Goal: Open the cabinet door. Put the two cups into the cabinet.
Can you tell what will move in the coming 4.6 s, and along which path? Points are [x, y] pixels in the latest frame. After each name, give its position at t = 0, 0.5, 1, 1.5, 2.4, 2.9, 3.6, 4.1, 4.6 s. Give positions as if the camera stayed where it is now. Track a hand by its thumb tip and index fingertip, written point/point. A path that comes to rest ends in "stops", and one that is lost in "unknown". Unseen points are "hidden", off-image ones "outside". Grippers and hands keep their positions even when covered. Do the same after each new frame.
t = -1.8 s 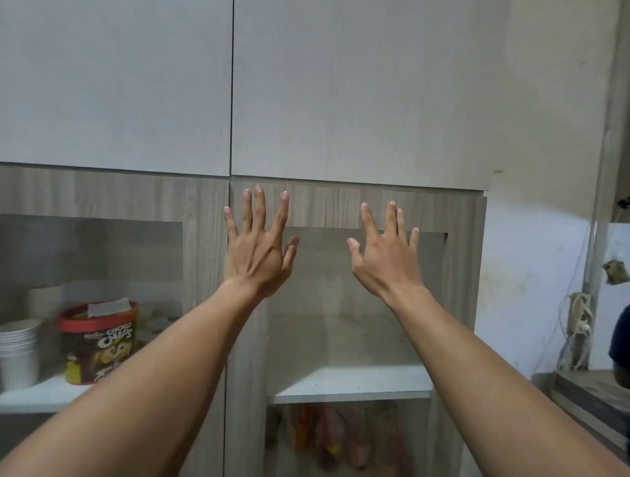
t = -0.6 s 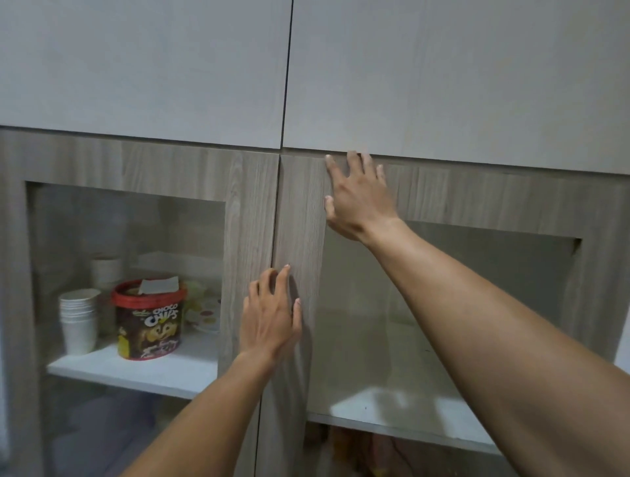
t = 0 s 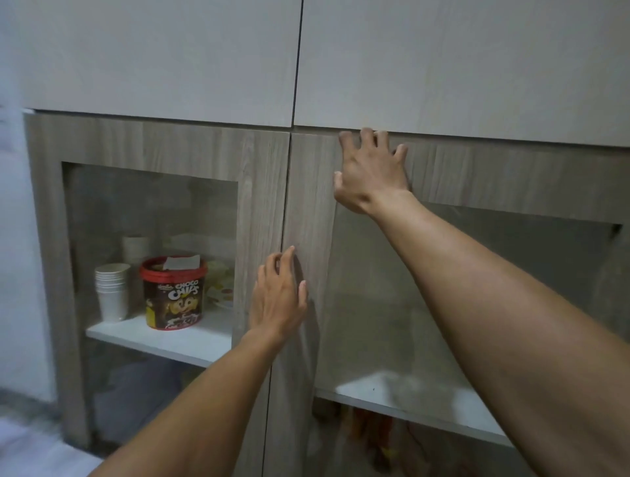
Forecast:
wood-framed glass cabinet door: [453, 354] [445, 380] outside outside outside outside outside stops
left hand: [306, 280]/[290, 246] [296, 289]/[277, 290] [291, 424]/[242, 427] unknown
right hand: [342, 174]/[349, 144] [320, 156]/[346, 130] [273, 115]/[366, 45] unknown

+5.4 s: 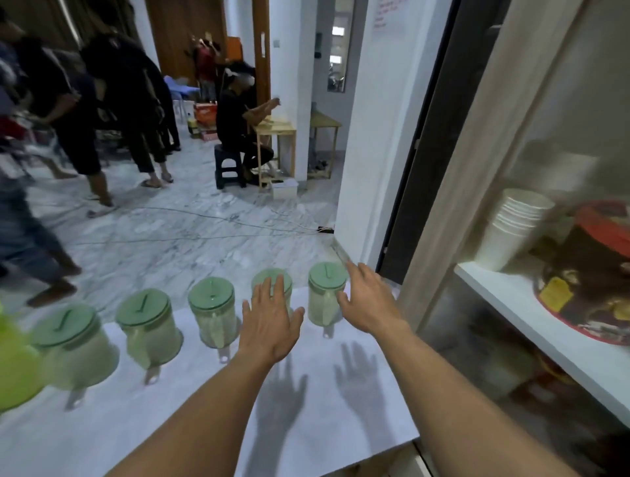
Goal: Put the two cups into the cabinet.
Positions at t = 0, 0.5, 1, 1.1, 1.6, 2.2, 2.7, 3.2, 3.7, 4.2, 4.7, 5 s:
translucent cup with green lid: [327, 292] [327, 292] [324, 300] [327, 296] [358, 268] [481, 320] hidden hidden hidden hidden hidden hidden
translucent cup with green lid: [272, 288] [272, 288] [277, 295] [278, 290] [277, 242] [278, 256] hidden hidden hidden hidden hidden hidden
left hand: [299, 304]/[275, 273] [291, 317]/[265, 309] [285, 298]/[281, 306] [286, 295]/[282, 302] [281, 242]/[278, 255] [266, 239]/[265, 260] unknown
right hand: [342, 290]/[350, 260] [317, 303]/[332, 303] [321, 301]/[323, 300] [325, 300]/[326, 299] [361, 263]/[358, 267] [507, 316]/[495, 312] unknown

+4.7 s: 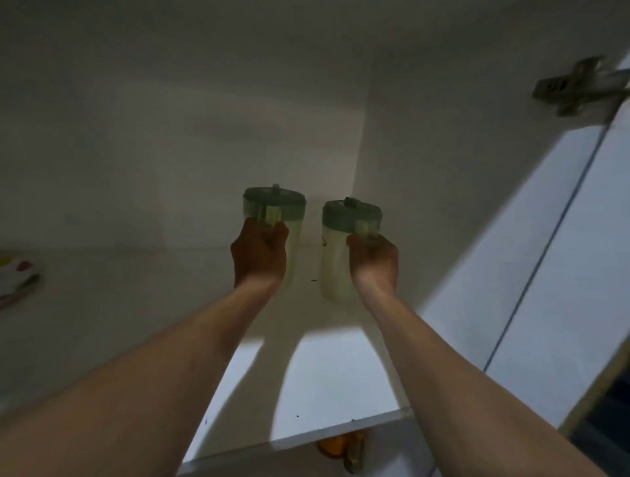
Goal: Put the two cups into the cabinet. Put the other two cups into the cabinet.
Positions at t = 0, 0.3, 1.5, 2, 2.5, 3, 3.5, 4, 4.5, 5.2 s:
translucent cup with green lid: [348, 249] [341, 237] [337, 230] stops
translucent cup with green lid: [274, 236] [279, 239] [289, 225] stops
left hand: [276, 220]/[270, 227] [288, 223]/[283, 231] [301, 211]/[268, 188] [129, 295]/[99, 189] unknown
right hand: [354, 238]/[348, 245] [341, 232]/[345, 238] [349, 230]/[371, 206] [248, 211]/[298, 143] unknown

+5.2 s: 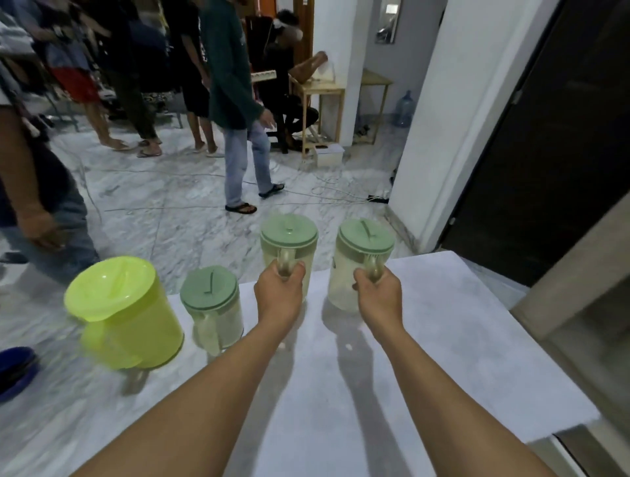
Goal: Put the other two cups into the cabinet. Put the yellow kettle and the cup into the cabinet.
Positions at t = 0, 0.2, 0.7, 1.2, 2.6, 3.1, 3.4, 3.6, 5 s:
translucent cup with green lid: [359, 264] [387, 260] outside hidden hidden hidden hidden hidden hidden
translucent cup with green lid: [288, 256] [294, 241] [448, 219] hidden hidden hidden hidden hidden hidden
left hand: [298, 260]/[297, 274] [304, 247]/[302, 263] [490, 208]/[468, 246] unknown
right hand: [359, 273]/[359, 280] [384, 274]/[385, 284] outside unknown

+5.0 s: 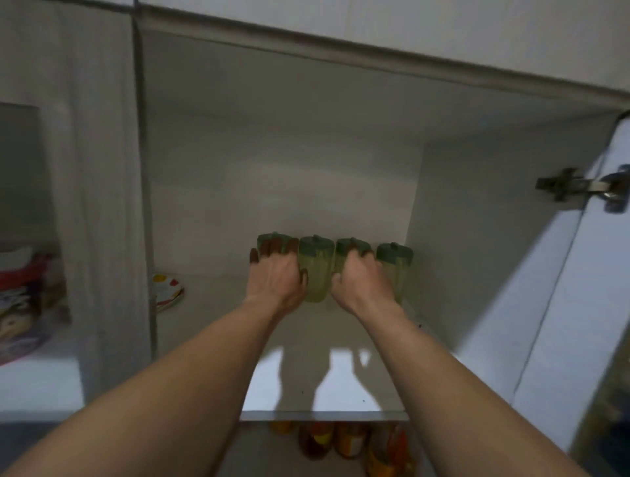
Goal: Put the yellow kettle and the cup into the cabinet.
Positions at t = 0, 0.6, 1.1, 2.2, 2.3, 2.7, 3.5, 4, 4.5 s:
left hand: [305, 269]/[295, 238] [166, 294]/[149, 233] unknown
right hand: [340, 275]/[348, 262] [231, 273]/[271, 220] unknown

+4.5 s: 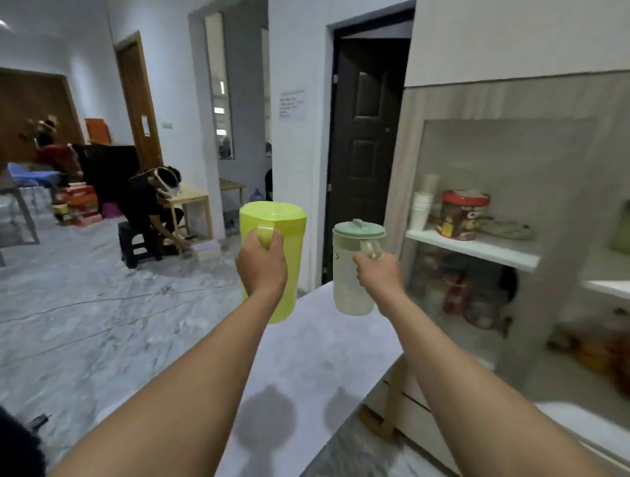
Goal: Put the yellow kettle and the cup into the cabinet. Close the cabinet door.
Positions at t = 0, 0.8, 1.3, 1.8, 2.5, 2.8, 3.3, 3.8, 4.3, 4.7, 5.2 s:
translucent cup with green lid: [356, 267] outside outside outside outside outside outside outside outside hidden hidden
yellow plastic kettle: [272, 259] [590, 234] outside outside outside outside outside outside outside hidden hidden
left hand: [273, 228]/[270, 250] [617, 193]/[608, 215] outside outside outside outside outside outside outside unknown
right hand: [357, 258]/[357, 264] outside outside outside outside outside outside outside unknown

